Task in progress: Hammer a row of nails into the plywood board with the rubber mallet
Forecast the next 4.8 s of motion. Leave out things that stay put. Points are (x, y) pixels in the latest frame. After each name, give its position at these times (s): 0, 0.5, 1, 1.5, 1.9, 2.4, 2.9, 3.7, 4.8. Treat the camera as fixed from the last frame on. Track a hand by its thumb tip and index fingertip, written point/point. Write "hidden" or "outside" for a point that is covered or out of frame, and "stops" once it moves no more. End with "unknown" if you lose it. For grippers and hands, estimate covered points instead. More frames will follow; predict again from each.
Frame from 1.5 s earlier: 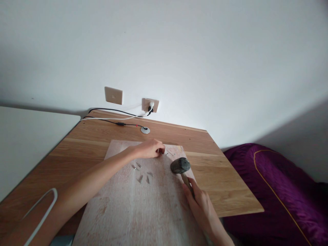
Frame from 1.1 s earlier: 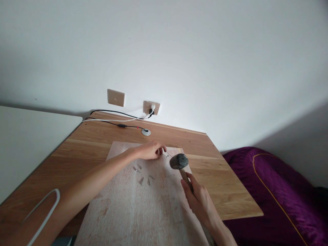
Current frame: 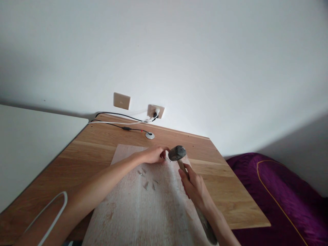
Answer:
rubber mallet with wooden handle: (182, 167) (181, 168) (180, 167) (186, 166) (183, 167) (178, 168) (184, 181) stops
small steel nail: (144, 171) (144, 171) (144, 171) (144, 171) (144, 171) (144, 171) (144, 171) (157, 159) (159, 156)
left hand: (164, 162)/(170, 156) (163, 160)/(168, 159) (164, 166)/(170, 154) (166, 162)/(171, 157) (165, 162)/(172, 156) (165, 168)/(172, 154) (154, 161)/(161, 161) (150, 162)/(158, 165) (156, 157)/(160, 160)
right hand: (180, 169)/(177, 169) (179, 170)/(176, 169) (179, 170)/(176, 170) (184, 168)/(181, 170) (181, 169)/(178, 170) (178, 171)/(174, 171) (183, 185)/(179, 182) stops

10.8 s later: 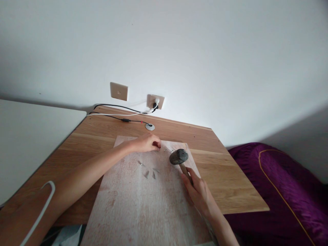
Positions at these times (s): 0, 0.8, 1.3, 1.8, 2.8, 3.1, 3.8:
rubber mallet with wooden handle: (184, 169) (174, 156) stops
right hand: (183, 173)/(180, 171) (172, 159)/(170, 158) (174, 159)/(171, 158) (173, 160)/(170, 160) stops

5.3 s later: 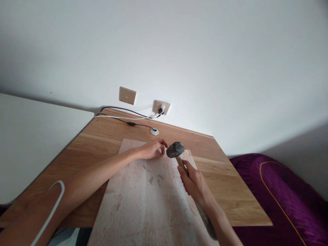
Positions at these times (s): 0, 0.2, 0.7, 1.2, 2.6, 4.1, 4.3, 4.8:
rubber mallet with wooden handle: (180, 163) (179, 163) (182, 162) (182, 162) (179, 162) (175, 172) stops
left hand: (162, 156)/(162, 157) (163, 156)/(163, 156) (165, 159)/(164, 154) (165, 156)/(163, 155) (162, 158)/(164, 143) (153, 170)/(153, 169) (155, 176)/(155, 174) (157, 183)/(162, 185)
right hand: (179, 166)/(176, 166) (178, 166)/(175, 165) (179, 165)/(177, 165) (180, 165)/(178, 167) (177, 166)/(174, 166) (175, 177)/(171, 176) stops

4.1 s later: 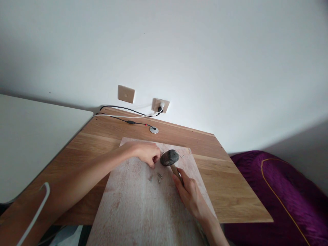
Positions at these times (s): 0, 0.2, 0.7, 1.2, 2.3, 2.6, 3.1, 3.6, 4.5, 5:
rubber mallet with wooden handle: (175, 170) (175, 170) (175, 170) (175, 170) (175, 171) (175, 170) (175, 170) (175, 171) (175, 170) (169, 159)
small steel nail: (160, 175) (160, 175) (161, 176) (162, 179) (155, 147) (155, 146) (156, 148) (157, 150) (157, 150) (156, 153)
left hand: (152, 168)/(152, 167) (154, 174)/(154, 172) (156, 180)/(161, 183) (158, 180)/(161, 181) (155, 151)/(155, 151) (155, 151)/(155, 151) (153, 152)/(156, 152) (156, 153)/(156, 151) (156, 154)/(158, 153) (154, 158)/(158, 148)
right hand: (174, 175)/(171, 174) (174, 175)/(171, 174) (174, 174)/(171, 173) (174, 174)/(171, 174) (174, 175)/(171, 175) (174, 174)/(171, 175) (174, 174)/(171, 176) (174, 174)/(171, 176) (174, 174)/(171, 175) (169, 162)/(167, 163)

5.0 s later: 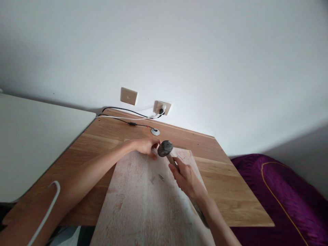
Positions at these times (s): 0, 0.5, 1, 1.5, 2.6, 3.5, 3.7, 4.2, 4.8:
rubber mallet with wooden handle: (171, 161) (178, 161) (174, 160) (174, 160) (169, 160) (172, 159) (170, 160) (181, 174) (184, 177)
left hand: (156, 160)/(160, 150) (160, 157)/(157, 154) (158, 160)/(159, 152) (160, 159)/(158, 153) (158, 161)/(160, 150) (158, 160)/(159, 152) (155, 160)/(158, 149) (155, 159)/(152, 160) (158, 179)/(160, 178)
right hand: (171, 164)/(169, 165) (176, 163)/(174, 164) (173, 163)/(170, 163) (172, 163)/(169, 164) (169, 164)/(166, 166) (170, 163)/(167, 163) (168, 163)/(165, 164) (179, 178)/(176, 176) (183, 180)/(178, 178)

